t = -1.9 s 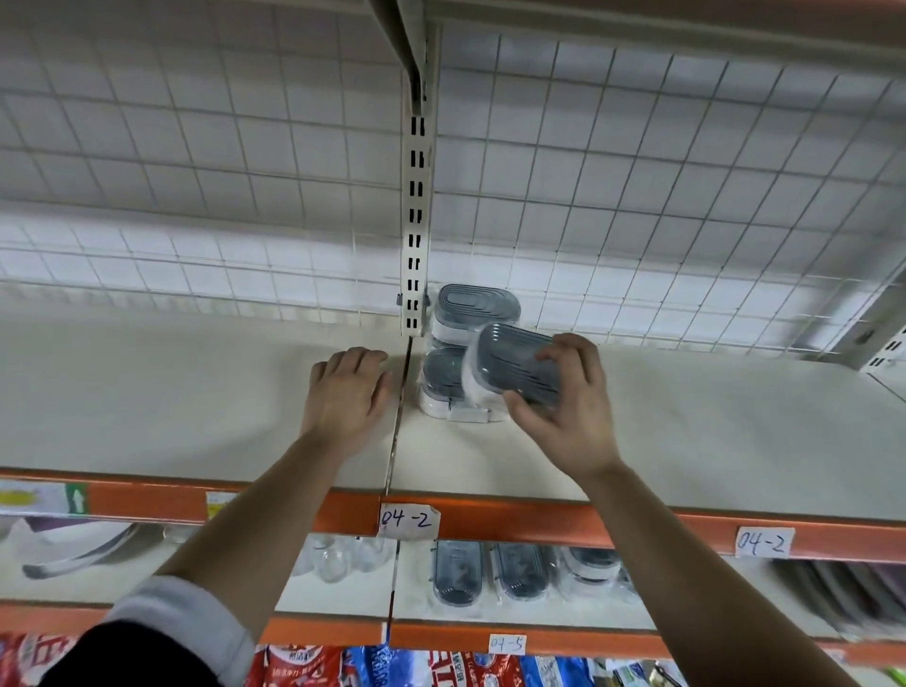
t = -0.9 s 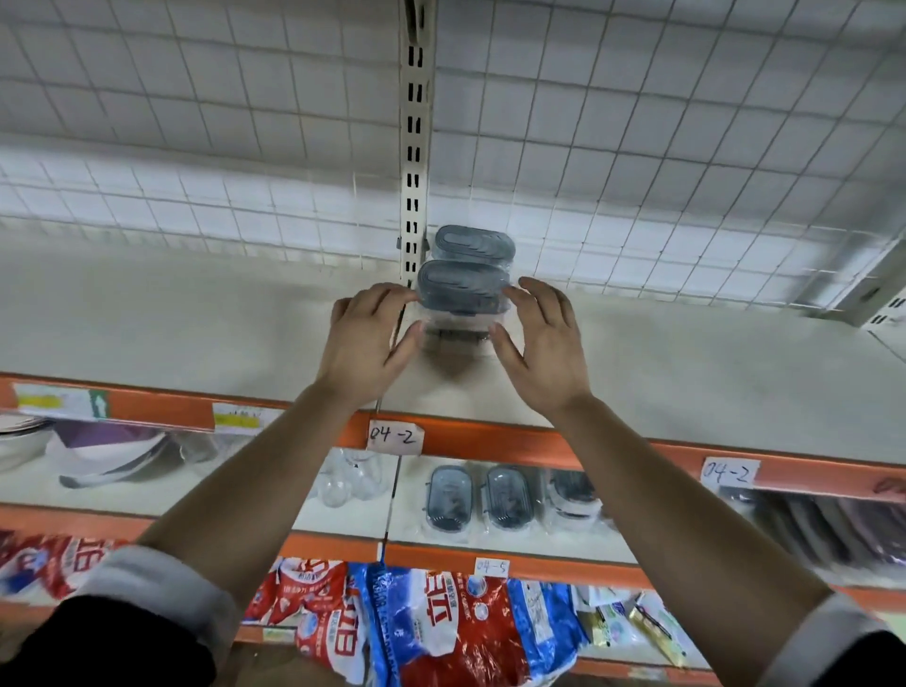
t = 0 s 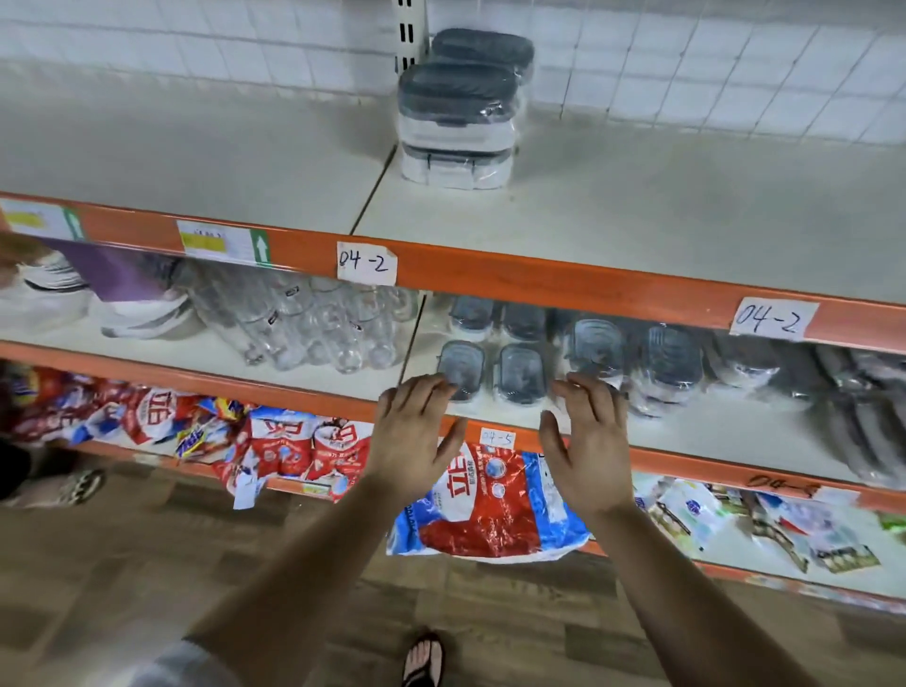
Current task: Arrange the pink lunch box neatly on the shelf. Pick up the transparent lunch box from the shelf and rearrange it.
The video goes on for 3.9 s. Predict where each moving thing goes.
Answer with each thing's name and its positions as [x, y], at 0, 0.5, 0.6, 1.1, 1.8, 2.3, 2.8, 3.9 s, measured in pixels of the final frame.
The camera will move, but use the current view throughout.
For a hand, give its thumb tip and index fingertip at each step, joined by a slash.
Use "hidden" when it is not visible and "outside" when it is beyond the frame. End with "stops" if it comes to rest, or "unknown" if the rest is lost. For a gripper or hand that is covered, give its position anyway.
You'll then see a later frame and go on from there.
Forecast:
gray-lidded wrapped lunch box: [460, 370] [460, 370] [460, 370] [448, 370] [457, 426] [474, 339] [511, 203] [596, 122]
gray-lidded wrapped lunch box: [520, 374] [520, 374] [520, 374] [514, 374] [546, 417] [638, 363] [666, 200] [729, 144]
left hand: [462, 419]/[450, 396] [478, 398]/[460, 361] [481, 398]/[462, 361] [458, 399]/[447, 378] [459, 478]/[448, 439] [464, 410]/[453, 357] [489, 226]/[493, 197] [602, 128]/[593, 117]
right hand: [554, 411]/[554, 387] [506, 419]/[515, 390] [501, 415]/[513, 386] [491, 392]/[512, 375] [527, 444]/[551, 420] [645, 407]/[664, 360] [663, 229]/[679, 203] [708, 176]/[737, 172]

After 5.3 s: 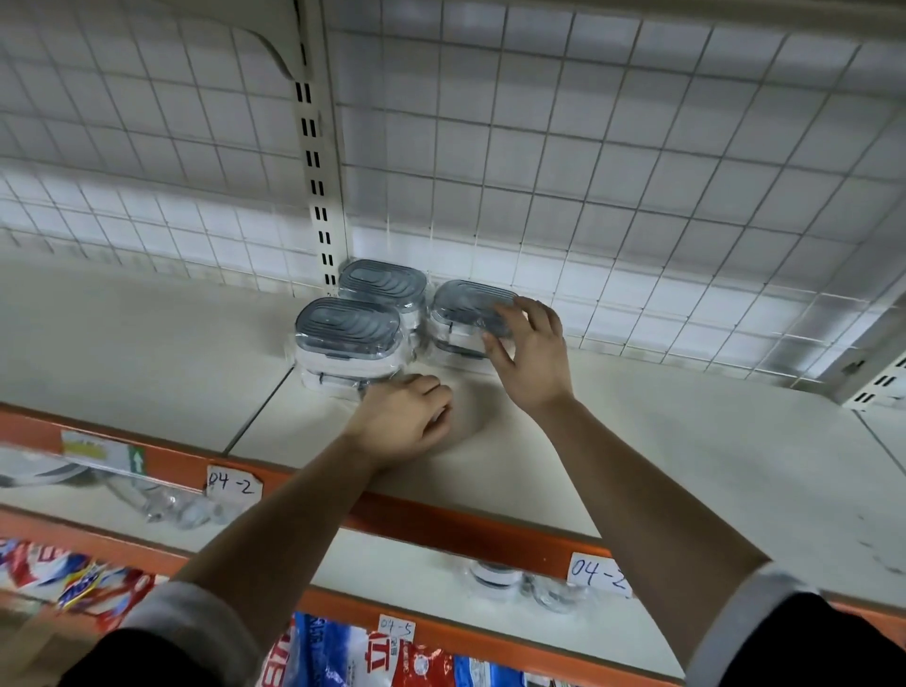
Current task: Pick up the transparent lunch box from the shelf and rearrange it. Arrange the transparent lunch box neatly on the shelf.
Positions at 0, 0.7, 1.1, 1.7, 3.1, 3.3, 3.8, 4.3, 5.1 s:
gray-lidded wrapped lunch box: [496, 545] [496, 545] [496, 545] [496, 545] outside outside [492, 512] [488, 437] [469, 385]
gray-lidded wrapped lunch box: [558, 578] [558, 578] [558, 578] [558, 578] outside outside [648, 547] [614, 471] [599, 429]
left hand: [443, 411]/[430, 418] [461, 538]/[468, 497] [469, 664]/[470, 609] [524, 604]/[501, 543] outside outside [476, 561]/[477, 520] [493, 465]/[462, 432] [447, 408]/[446, 383]
right hand: [487, 335]/[498, 309] [536, 527]/[535, 497] outside/[573, 653] [556, 635]/[576, 587] outside outside [682, 596]/[678, 555] [601, 506]/[639, 486] [569, 463]/[617, 439]

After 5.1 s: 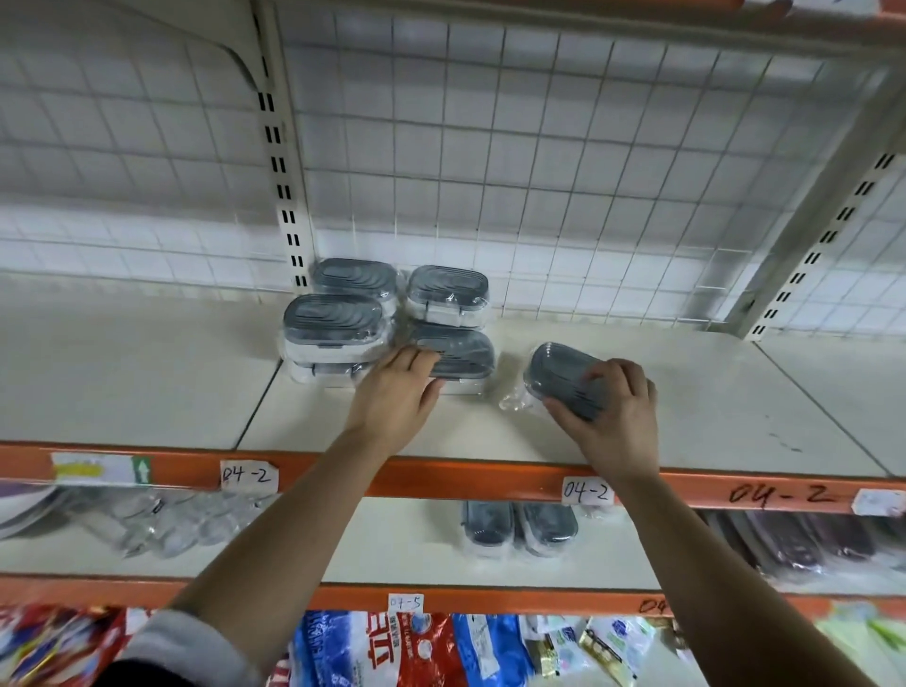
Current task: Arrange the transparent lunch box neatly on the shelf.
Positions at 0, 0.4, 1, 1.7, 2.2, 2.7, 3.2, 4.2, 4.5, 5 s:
gray-lidded wrapped lunch box: [452, 358] [446, 381] stops
gray-lidded wrapped lunch box: [566, 380] [460, 334] [440, 335] [447, 346] stops
gray-lidded wrapped lunch box: [488, 523] [488, 523] [488, 523] [488, 523] [488, 523] [492, 509] [493, 539] [537, 577] [492, 467] [458, 302]
gray-lidded wrapped lunch box: [548, 524] [548, 524] [548, 524] [548, 524] [548, 524] [548, 511] [559, 538] [685, 548] [615, 444] [548, 376]
left hand: [438, 378]/[433, 357] [400, 393]/[395, 398] [404, 398]/[396, 408] [574, 564]/[563, 547] [511, 588]/[504, 568] [511, 535]/[491, 518] [501, 574]/[484, 560] [538, 651]/[512, 593] [491, 523]/[464, 446] [449, 336]/[438, 287]
right hand: [548, 407]/[584, 381] [452, 359]/[480, 332] [462, 357]/[469, 332] [681, 539]/[677, 530] [586, 595]/[587, 564] [533, 536]/[548, 509] [545, 561]/[563, 537] [673, 599]/[691, 560] [611, 479]/[628, 453] [551, 391]/[565, 379]

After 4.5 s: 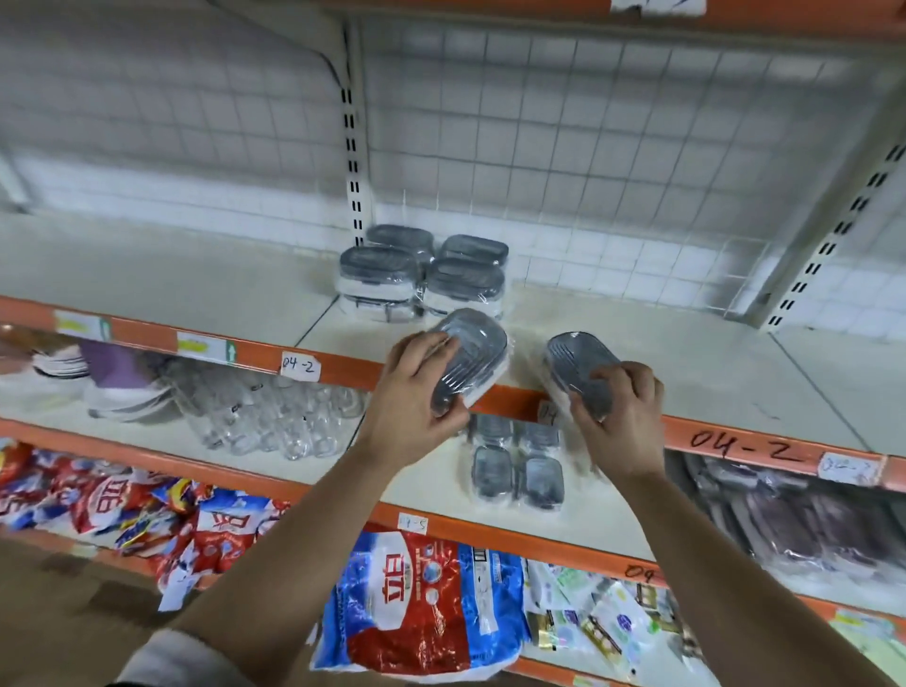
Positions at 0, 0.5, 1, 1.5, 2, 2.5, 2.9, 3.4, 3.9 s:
gray-lidded wrapped lunch box: [467, 357] [468, 249] [481, 231] stops
gray-lidded wrapped lunch box: [582, 371] [543, 322] [544, 315] [545, 317] [559, 288] [448, 255] [451, 253] [472, 261] [472, 261]
left hand: [460, 395]/[451, 344] [457, 272]/[455, 237] [468, 236]/[484, 216] [457, 234]/[481, 220] [424, 265]/[425, 262] [417, 309]/[415, 313] [416, 308]/[417, 308] [487, 385]/[487, 377] [510, 510]/[504, 506]
right hand: [577, 401]/[594, 382] [544, 336]/[559, 329] [537, 336]/[558, 320] [538, 336]/[556, 321] [550, 302]/[567, 298] [446, 265]/[465, 251] [459, 260]/[471, 243] [559, 354]/[566, 331] [572, 518]/[572, 498]

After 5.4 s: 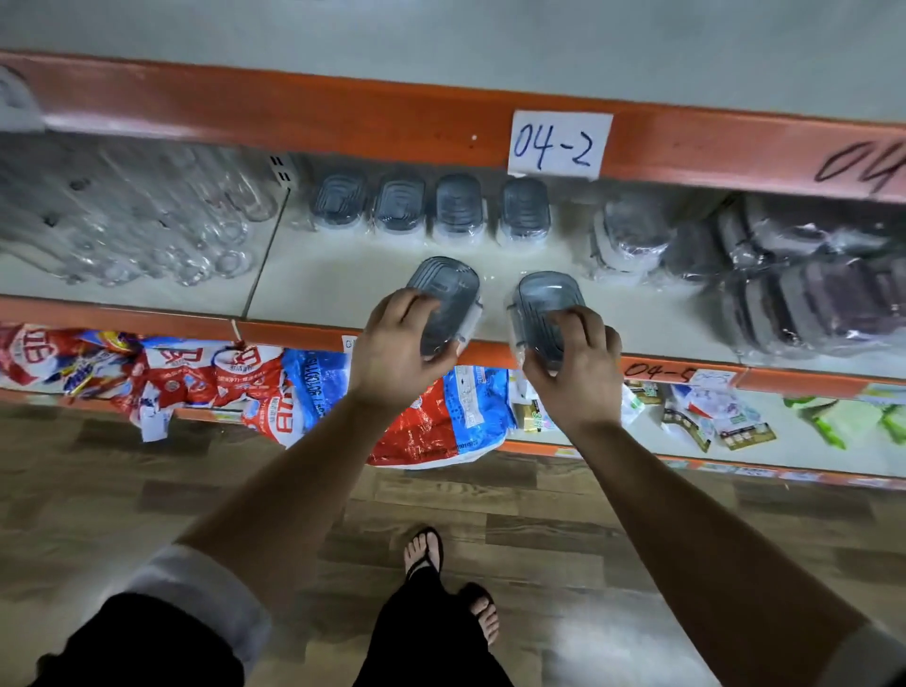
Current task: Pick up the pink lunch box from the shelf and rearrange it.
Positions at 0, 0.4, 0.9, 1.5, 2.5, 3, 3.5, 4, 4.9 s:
gray-lidded wrapped lunch box: [443, 302] [429, 343] [314, 76] outside outside outside outside stops
gray-lidded wrapped lunch box: [546, 314] [594, 378] [659, 102] outside outside outside outside outside outside
left hand: [453, 342]/[432, 310] [438, 409]/[413, 343] [315, 217]/[261, 76] outside outside outside outside outside outside
right hand: [530, 350]/[554, 321] [574, 427]/[598, 373] [617, 219]/[669, 136] outside outside outside [480, 3]/outside outside outside

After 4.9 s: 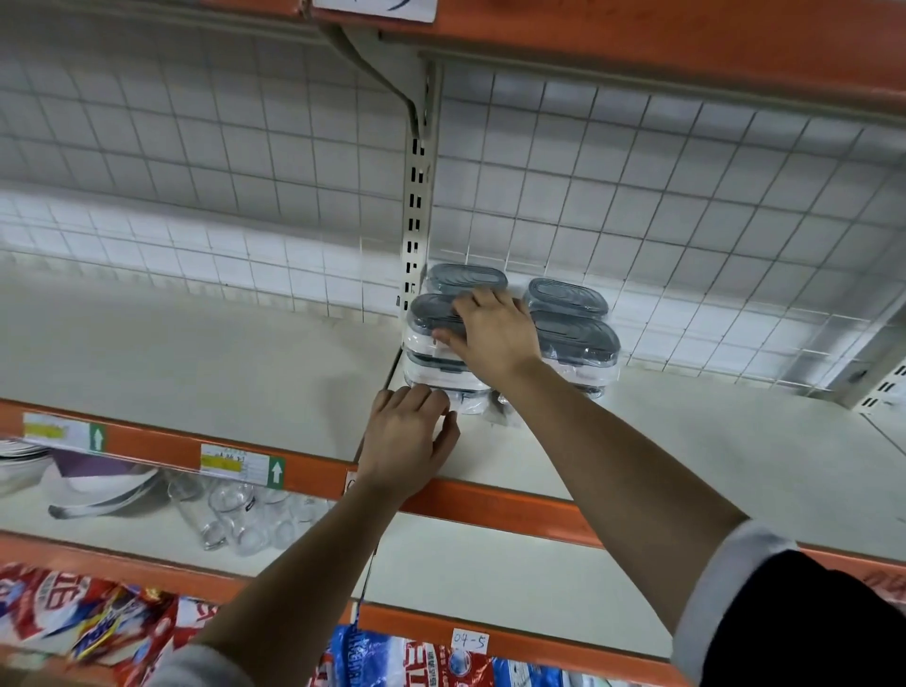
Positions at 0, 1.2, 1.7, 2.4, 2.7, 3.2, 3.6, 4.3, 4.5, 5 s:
gray-lidded wrapped lunch box: [460, 510] [460, 510] [460, 510] [460, 510] [450, 543] [487, 637] outside [612, 548] [603, 511] [639, 383]
gray-lidded wrapped lunch box: [502, 511] [502, 511] [502, 511] [502, 511] [501, 547] [578, 653] outside [757, 544] [718, 496] [670, 436]
left hand: [448, 416]/[438, 419] outside/[557, 648] [482, 619]/[477, 572] [459, 532]/[446, 498] [456, 559]/[440, 537] [477, 656]/[455, 633] outside [579, 568]/[545, 488] [569, 525]/[551, 450] [629, 413]/[604, 347]
right hand: [435, 328]/[458, 303] outside/[669, 667] [550, 640]/[547, 596] [491, 539]/[500, 500] [484, 564]/[509, 552] [555, 673]/[576, 643] outside [739, 566]/[736, 520] [734, 511]/[705, 478] [658, 448]/[673, 431]

